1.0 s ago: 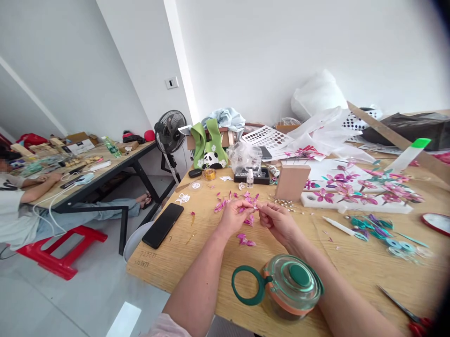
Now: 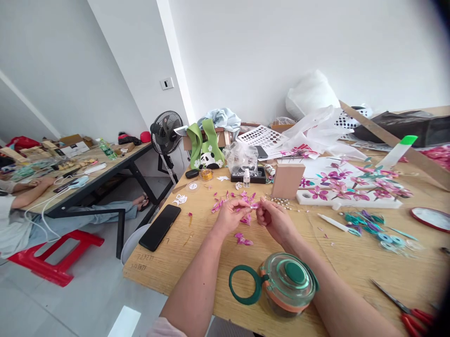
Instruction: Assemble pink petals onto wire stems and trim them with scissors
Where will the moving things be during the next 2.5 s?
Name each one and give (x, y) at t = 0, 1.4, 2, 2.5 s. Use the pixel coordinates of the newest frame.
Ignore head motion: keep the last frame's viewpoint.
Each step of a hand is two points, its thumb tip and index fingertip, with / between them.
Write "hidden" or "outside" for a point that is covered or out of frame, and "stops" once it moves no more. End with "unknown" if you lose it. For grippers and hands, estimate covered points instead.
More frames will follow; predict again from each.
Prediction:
right hand: (261, 199)/(262, 212) (266, 197)/(258, 208) (287, 192)/(280, 201) outside

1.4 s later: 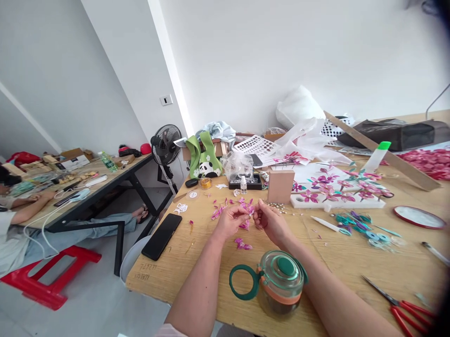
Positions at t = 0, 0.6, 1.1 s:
right hand: (260, 200)/(254, 212) (278, 195)/(273, 203) outside

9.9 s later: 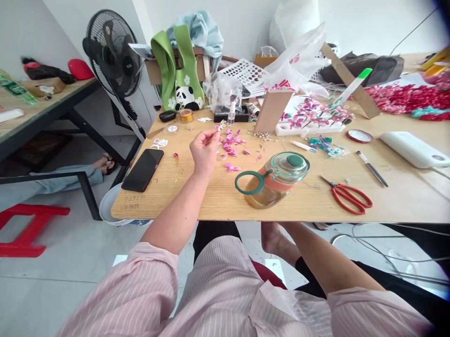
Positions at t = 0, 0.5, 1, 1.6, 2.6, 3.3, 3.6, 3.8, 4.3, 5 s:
pink petal flower on wire stem: (219, 129) (215, 132) (224, 129) (232, 140) (239, 136) (245, 136) (247, 136) (244, 139) (242, 142) (240, 144)
left hand: (220, 132)/(218, 133) (219, 135)/(217, 135) (226, 134)/(224, 134) (240, 139)/(237, 141) (241, 135)/(238, 136) (244, 142)/(243, 141) (245, 142)/(244, 143) (240, 143)/(242, 141) (242, 142)/(241, 145) (241, 140)/(240, 145)

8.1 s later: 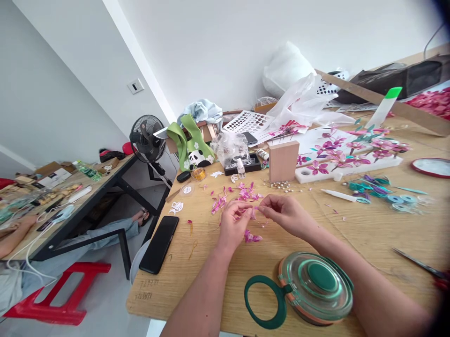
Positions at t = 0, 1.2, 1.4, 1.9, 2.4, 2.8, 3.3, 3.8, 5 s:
red-handled scissors: (434, 273) (401, 252) (298, 218) (259, 223) (257, 226) (257, 226) (258, 226) stops
pink petal flower on wire stem: (252, 212) (251, 220) (248, 218) (237, 211) (238, 210) (239, 211) (239, 211) (241, 211) (243, 211)
left hand: (251, 209)/(255, 208) (257, 214)/(255, 214) (253, 211)/(251, 211) (239, 204)/(236, 205) (239, 204)/(237, 205) (241, 205)/(239, 207) (241, 205)/(240, 208) (243, 205)/(242, 210) (245, 206)/(244, 210)
right hand: (259, 208)/(263, 215) (378, 246)/(372, 242) (291, 220)/(295, 223) (252, 223)/(258, 229) (250, 226)/(258, 231) (251, 224)/(259, 231) (252, 222)/(259, 231) (251, 222)/(261, 232) (251, 224)/(263, 232)

